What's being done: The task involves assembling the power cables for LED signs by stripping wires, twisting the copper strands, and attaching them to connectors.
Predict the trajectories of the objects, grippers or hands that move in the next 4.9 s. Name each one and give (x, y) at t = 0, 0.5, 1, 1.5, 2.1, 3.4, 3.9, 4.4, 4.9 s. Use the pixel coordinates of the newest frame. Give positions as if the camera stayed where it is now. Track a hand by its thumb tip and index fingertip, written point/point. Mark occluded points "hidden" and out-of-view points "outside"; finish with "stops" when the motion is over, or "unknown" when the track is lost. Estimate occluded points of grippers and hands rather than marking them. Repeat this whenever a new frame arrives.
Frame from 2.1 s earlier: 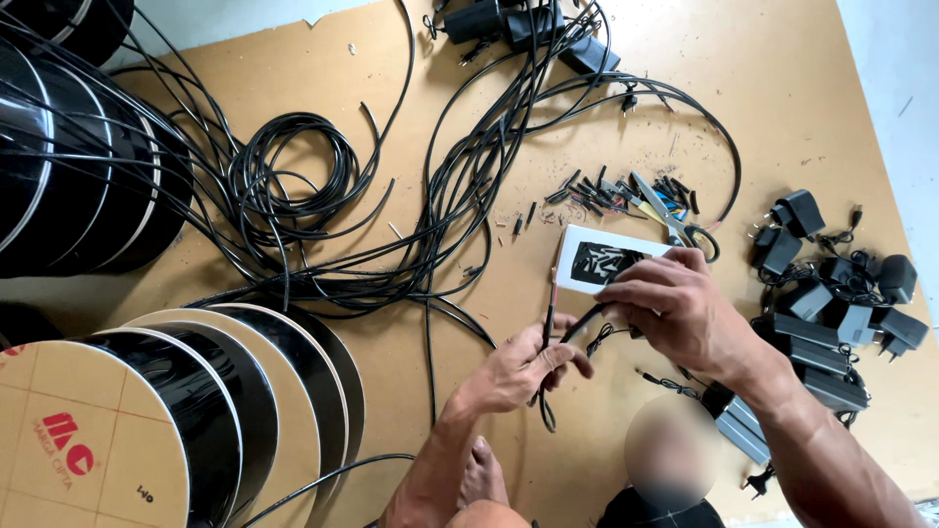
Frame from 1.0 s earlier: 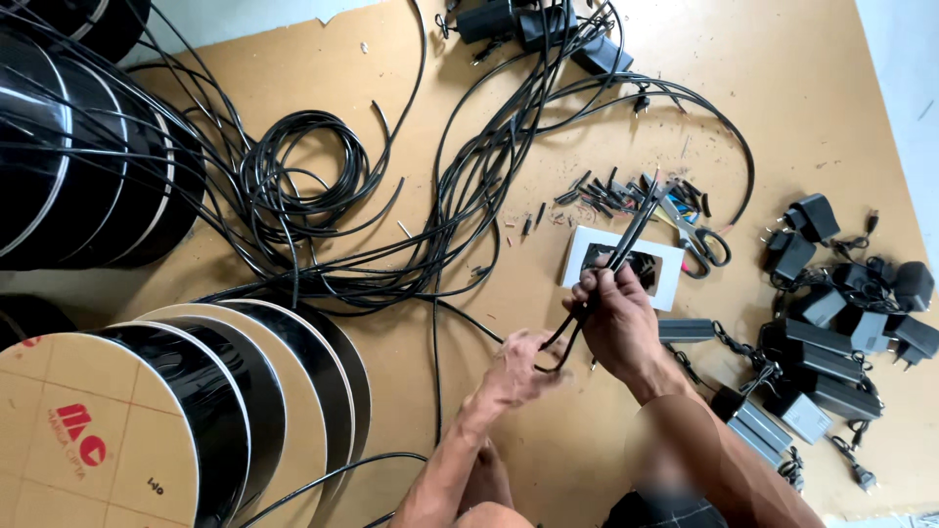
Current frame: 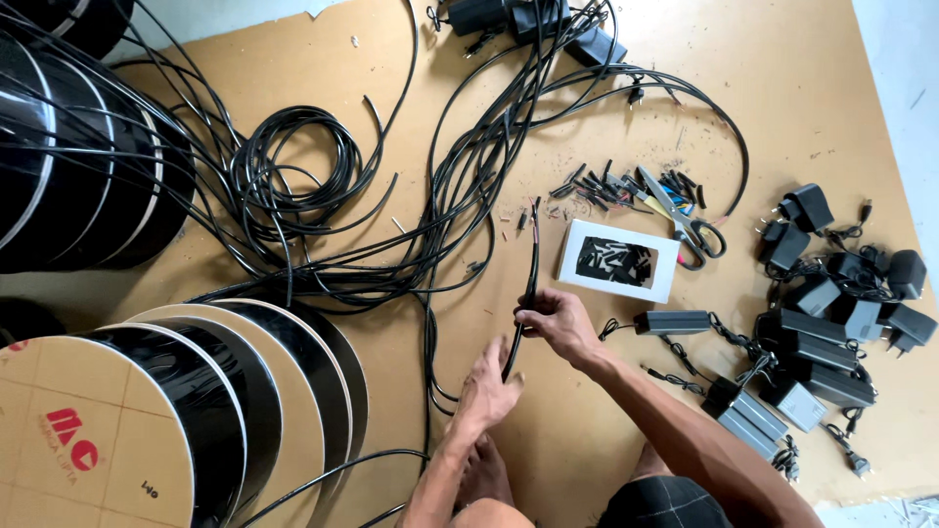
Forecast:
black cable with stripped end: (516, 337) (548, 297) (561, 300) (572, 284) (556, 287) (555, 278) (586, 296) (639, 279) (639, 279)
black cable with stripped end: (530, 293) (564, 302) (569, 305) (585, 278) (567, 283) (564, 279) (596, 300) (652, 289) (652, 289)
black power adapter: (672, 323) (672, 323) (672, 323) (672, 323) (672, 323) (672, 323) (684, 307) (688, 282) (607, 320)
black barrel plug: (602, 336) (602, 336) (602, 336) (602, 336) (602, 336) (602, 336) (603, 341) (545, 272) (504, 306)
left hand: (517, 376)/(509, 343) (513, 289)/(516, 279) (530, 292)/(531, 288) (540, 300)/(545, 288) (539, 294)/(543, 290) (537, 299)/(540, 290) (550, 317)/(539, 292) (553, 321)/(518, 279) (528, 307)/(538, 291)
right hand: (516, 316)/(517, 305) (526, 345)/(529, 331) (615, 290)/(606, 274) (623, 262)/(618, 263) (620, 263)/(619, 265) (614, 260)/(603, 259) (673, 336)/(669, 308) (620, 330)/(627, 290) (657, 361)/(648, 346)

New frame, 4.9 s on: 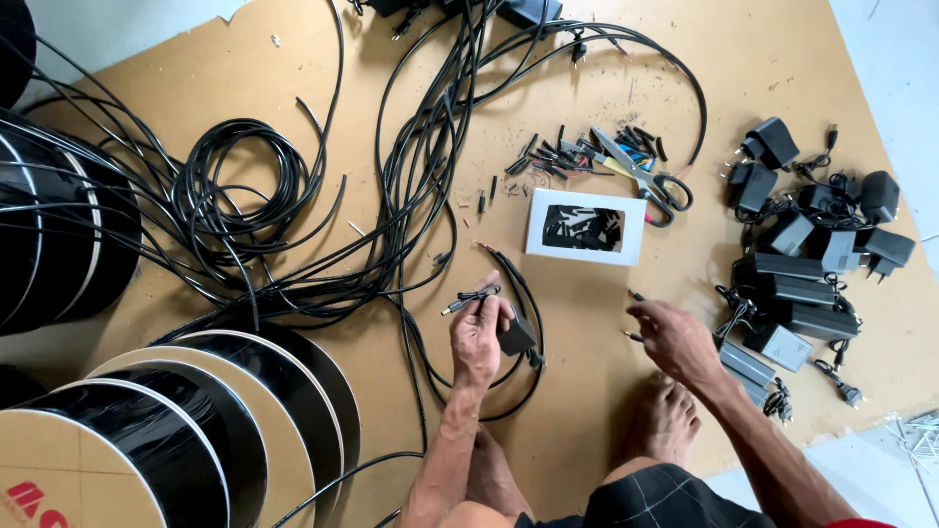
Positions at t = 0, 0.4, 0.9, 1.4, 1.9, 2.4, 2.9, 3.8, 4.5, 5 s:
black power adapter: (514, 334) (546, 357) (543, 363) (488, 367) (369, 375) (415, 389) (386, 392) (332, 398) (377, 427) hidden
scissors with black and red handles: (646, 180) (646, 180) (649, 181) (569, 268) (586, 225) (602, 240) (562, 331) (557, 280) (587, 310) (584, 315)
black barrel plug: (455, 307) (480, 316) (518, 302) (532, 290) (529, 279) (536, 273) (538, 273) (490, 198) stops
left hand: (492, 297)/(501, 278) (503, 314)/(524, 321) (531, 313)/(533, 295) (543, 304)/(546, 300) (519, 280)/(536, 282) (514, 288)/(527, 291) (514, 292)/(523, 300) (495, 285)/(511, 283) (484, 300)/(516, 273) (506, 301)/(532, 293)
right hand: (636, 326)/(625, 313) (654, 265)/(650, 255) (655, 218)/(663, 185) (547, 300)/(556, 227) (529, 273)/(559, 225) (558, 288)/(584, 233) (564, 381)/(551, 318) (521, 331)/(535, 267) (608, 327)/(599, 312) (537, 316)/(535, 314)

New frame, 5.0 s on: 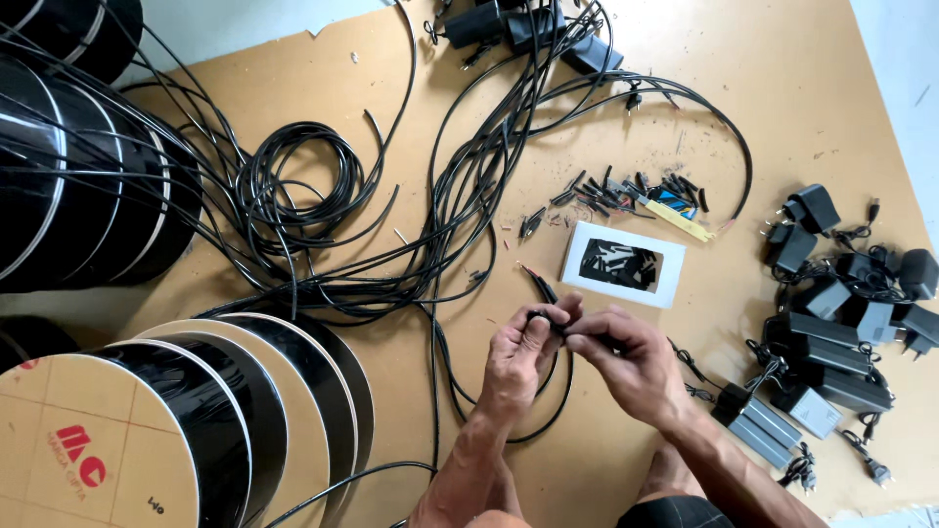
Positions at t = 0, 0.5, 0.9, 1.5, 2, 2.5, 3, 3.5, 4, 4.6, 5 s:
black power adapter: (558, 331) (573, 344) (540, 334) (509, 339) (492, 340) (496, 351) (502, 346) (505, 345) (491, 344) stops
yellow utility knife: (676, 219) (676, 219) (676, 219) (676, 219) (676, 219) (660, 210) (619, 299) (593, 327) (564, 328) (558, 357) (559, 356)
left hand: (543, 318)/(568, 314) (561, 323)/(574, 319) (564, 332)/(566, 332) (538, 338)/(540, 332) (527, 338)/(530, 336) (512, 333)/(521, 325) (517, 332)/(527, 326) (524, 333)/(533, 323) (518, 325)/(521, 324) stops
right hand: (572, 335)/(569, 334) (608, 308)/(599, 306) (598, 305)/(585, 301) (556, 333)/(555, 325) (624, 276)/(621, 260) (665, 213)/(667, 215) (627, 330)/(613, 305) (567, 315)/(551, 320) (573, 342)/(567, 326) (549, 355)/(546, 332) (550, 354)/(547, 331)

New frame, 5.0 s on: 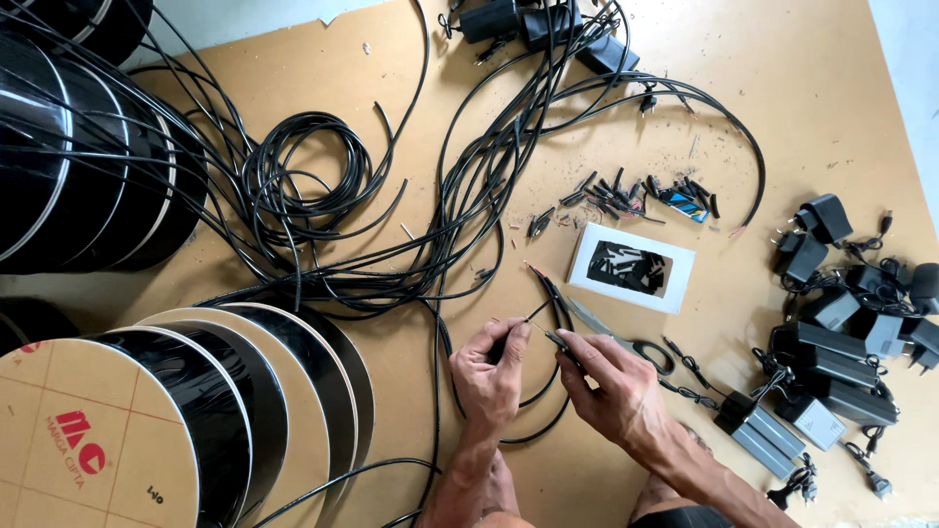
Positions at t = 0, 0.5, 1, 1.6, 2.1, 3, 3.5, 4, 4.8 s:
yellow utility knife: (575, 359) (574, 357) (576, 361) (576, 360) (576, 359) (575, 360) (594, 363) (603, 357) (599, 380)
left hand: (524, 326)/(528, 323) (525, 327)/(530, 326) (526, 331)/(530, 327) (527, 332)/(531, 326) (529, 332)/(532, 328) (530, 340)/(538, 344) (531, 341)/(543, 345) (553, 345)/(558, 345) (555, 349)/(561, 352)
right hand: (562, 356)/(560, 333) (562, 357)/(558, 334) (567, 358)/(561, 335) (567, 357)/(561, 336) (565, 359)/(561, 336) (567, 356)/(561, 337) (575, 360)/(571, 341) (602, 347)/(575, 334) (568, 351)/(564, 345)

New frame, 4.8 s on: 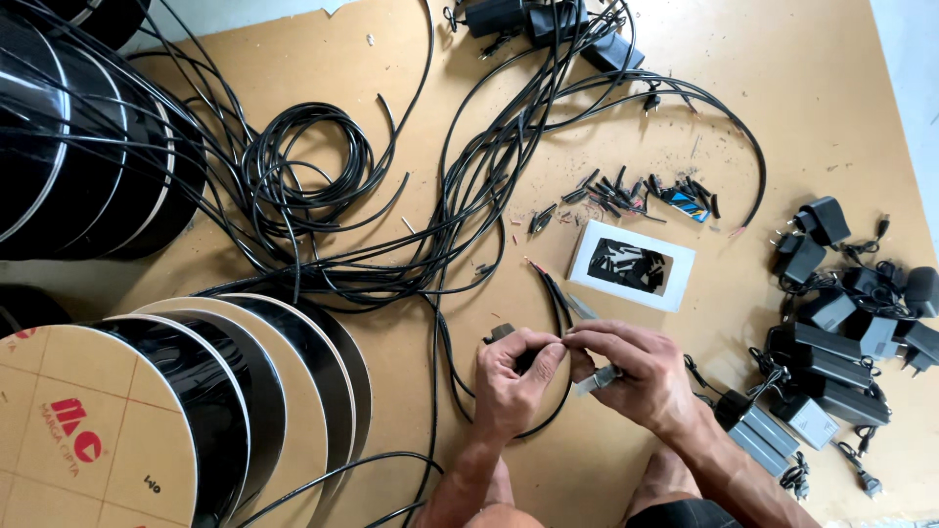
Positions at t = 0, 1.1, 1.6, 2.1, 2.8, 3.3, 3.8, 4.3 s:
black power adapter: (506, 339) (524, 368) (511, 330) (532, 330) (542, 324) (537, 327) stops
yellow utility knife: (605, 377) (597, 366) (734, 209) (712, 274) (709, 305) stops
left hand: (558, 347)/(563, 350) (556, 353)/(563, 351) (532, 347)/(537, 348) (526, 342)/(529, 340) (571, 339)/(572, 338) (587, 347)/(588, 346) stops
right hand: (571, 348)/(567, 342) (585, 331)/(584, 332) (693, 220)/(713, 189) (708, 288)/(711, 274) (636, 386)/(644, 354) (616, 346)/(611, 332) (598, 344)/(593, 344) (601, 345)/(599, 350)

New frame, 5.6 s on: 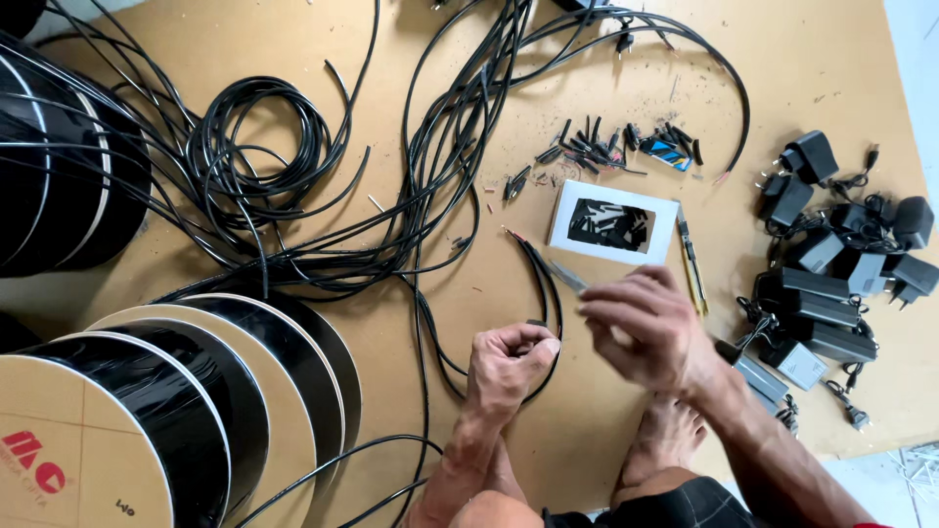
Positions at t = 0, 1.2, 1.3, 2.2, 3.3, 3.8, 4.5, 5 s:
black cable with stripped end: (541, 290) (541, 290) (541, 290) (541, 290) (542, 284) (543, 290) (522, 342) (528, 354)
black cable with stripped end: (556, 295) (556, 295) (556, 295) (556, 295) (551, 284) (547, 293) (530, 288) (530, 288)
black power adapter: (519, 349) hidden hidden hidden (506, 320) stops
left hand: (554, 345)/(556, 346) (537, 338)/(542, 337) (530, 334)/(535, 338) (528, 324)/(529, 323) (480, 311)/(484, 308) (468, 307)/(469, 302) (503, 310)/(507, 309) (520, 315)/(522, 316)
right hand: (590, 321)/(581, 313) (580, 258)/(561, 250) (576, 272)/(558, 273) (545, 319)/(541, 321) (537, 295)/(543, 283) (543, 320)/(546, 285) (515, 355)/(517, 339) (536, 313)/(525, 302)

